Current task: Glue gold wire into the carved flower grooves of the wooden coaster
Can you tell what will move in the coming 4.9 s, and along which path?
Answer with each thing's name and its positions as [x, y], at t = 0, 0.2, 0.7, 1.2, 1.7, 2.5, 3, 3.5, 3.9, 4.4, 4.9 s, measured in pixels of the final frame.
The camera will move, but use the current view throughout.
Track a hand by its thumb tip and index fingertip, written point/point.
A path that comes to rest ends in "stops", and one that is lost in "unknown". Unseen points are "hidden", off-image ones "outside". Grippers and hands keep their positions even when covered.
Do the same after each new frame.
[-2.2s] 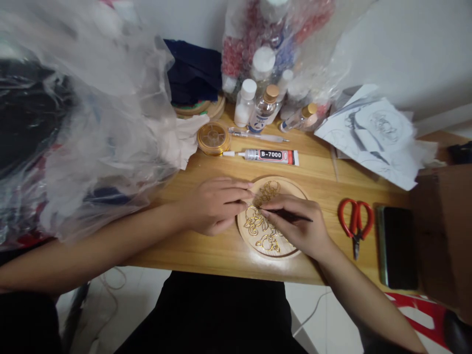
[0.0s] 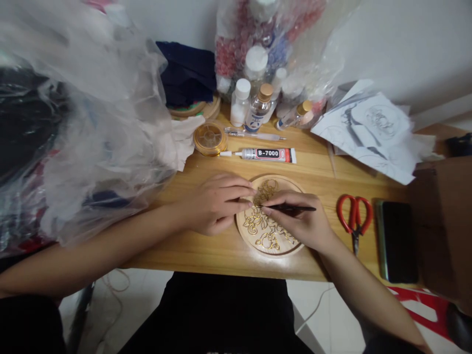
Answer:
black tweezers: [288, 207] [287, 208] [296, 203] [298, 201] [327, 182] [335, 177] [328, 175] stops
round wooden coaster with flower pattern: [271, 215] [271, 215] [271, 215] [271, 215] [274, 216] [287, 209] stops
left hand: [236, 210]/[254, 209] [235, 210]/[253, 209] [240, 217]/[255, 210] [244, 225]/[257, 210] [247, 243]/[262, 194] [258, 234]/[269, 202] stops
right hand: [264, 211]/[263, 208] [263, 212]/[262, 209] [270, 203]/[270, 199] [272, 202]/[272, 198] [297, 178]/[301, 177] [309, 170]/[311, 170] [302, 169]/[304, 170] stops

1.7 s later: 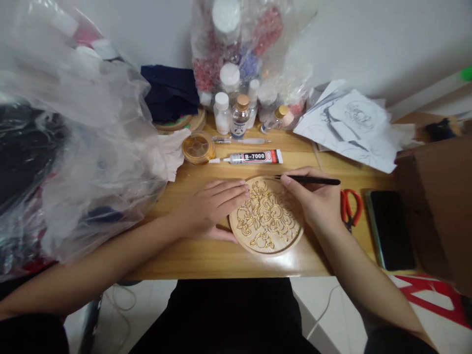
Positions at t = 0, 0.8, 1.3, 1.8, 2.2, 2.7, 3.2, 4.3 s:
black tweezers: [308, 179] [316, 173] [310, 172] stops
round wooden coaster with flower pattern: [265, 215] [277, 208] stops
left hand: [241, 244]/[251, 195] [251, 234]/[259, 202] stops
right hand: [282, 177]/[285, 176] [291, 168]/[293, 169] [285, 168]/[288, 169] stops

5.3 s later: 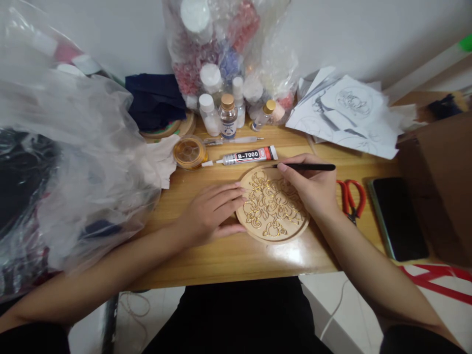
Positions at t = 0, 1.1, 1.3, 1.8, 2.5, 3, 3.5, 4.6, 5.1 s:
left hand: [246, 231]/[247, 203] [246, 231]/[248, 205] [247, 232]/[247, 206] [247, 230]/[248, 205] [246, 228]/[245, 209] [244, 226]/[247, 208] [244, 223]/[244, 210] [242, 220]/[248, 208] [242, 219]/[247, 207]

